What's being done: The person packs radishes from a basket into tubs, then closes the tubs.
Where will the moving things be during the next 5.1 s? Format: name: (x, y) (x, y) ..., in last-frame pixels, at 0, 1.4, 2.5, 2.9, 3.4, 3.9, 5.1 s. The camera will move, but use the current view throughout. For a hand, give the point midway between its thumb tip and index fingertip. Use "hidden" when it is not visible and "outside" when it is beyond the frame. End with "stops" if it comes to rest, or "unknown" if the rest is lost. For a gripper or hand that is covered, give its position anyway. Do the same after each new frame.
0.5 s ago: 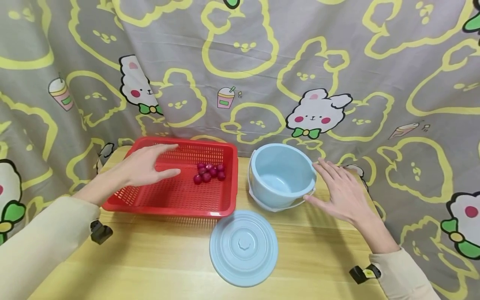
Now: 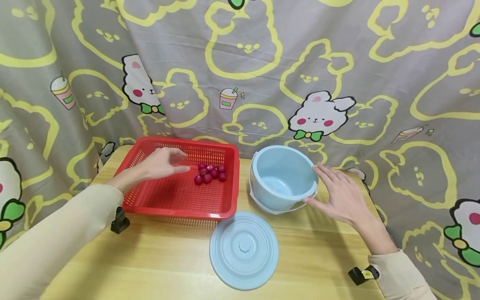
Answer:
small red radish: (199, 180) (199, 180) (199, 180) (197, 181) (198, 180) (196, 172) (224, 159)
left hand: (187, 163) (196, 168) (198, 175) (199, 180) (198, 182) (195, 173) (225, 157)

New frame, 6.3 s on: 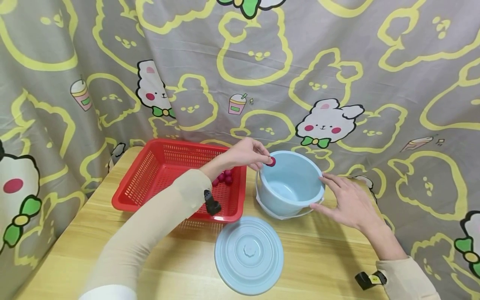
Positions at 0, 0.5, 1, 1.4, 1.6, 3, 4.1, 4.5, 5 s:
small red radish: (271, 162) (280, 164) (282, 167) hidden hidden (294, 196) stops
left hand: (271, 161) (280, 163) (283, 167) (281, 166) (280, 166) (229, 144) (204, 151) (205, 155) (205, 165)

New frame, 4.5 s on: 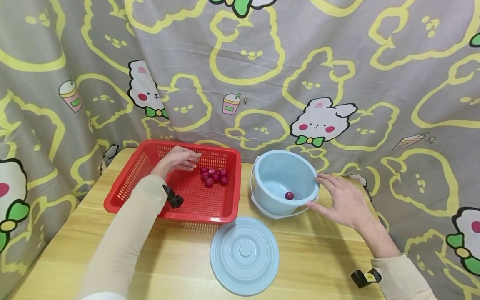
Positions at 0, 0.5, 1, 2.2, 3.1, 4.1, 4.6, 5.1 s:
small red radish: (203, 170) (203, 170) (204, 171) (204, 170) (198, 167) (206, 156) (221, 155) (242, 159)
left hand: (199, 156) (200, 166) (201, 168) (203, 171) (198, 166) (206, 155) (222, 156) (242, 161)

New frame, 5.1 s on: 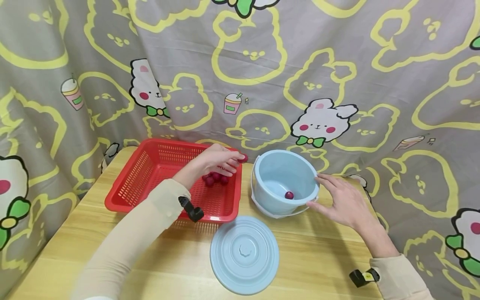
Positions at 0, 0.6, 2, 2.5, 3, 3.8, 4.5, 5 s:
small red radish: (243, 158) (264, 161) (287, 169) (290, 172) (294, 198) hidden hidden hidden
left hand: (243, 160) (264, 163) (287, 170) (289, 172) (289, 174) (273, 166) (246, 154) (225, 146)

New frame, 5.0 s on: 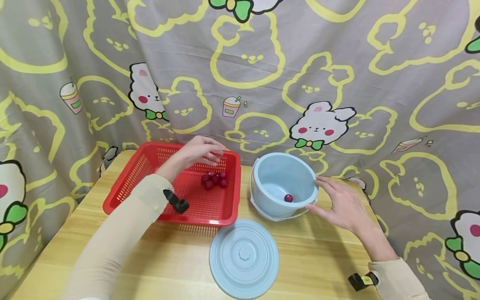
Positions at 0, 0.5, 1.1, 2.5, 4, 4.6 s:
left hand: (224, 149) (210, 150) (199, 157) (203, 173) (203, 173) (205, 166)

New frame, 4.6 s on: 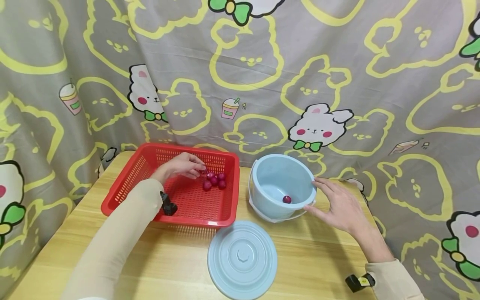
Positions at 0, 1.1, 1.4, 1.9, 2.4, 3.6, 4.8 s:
small red radish: (203, 171) (220, 165) (226, 165) (241, 166) (255, 165) (277, 167) (286, 179)
left hand: (204, 168) (222, 162) (228, 164) (243, 165) (256, 163) (279, 167) (289, 179)

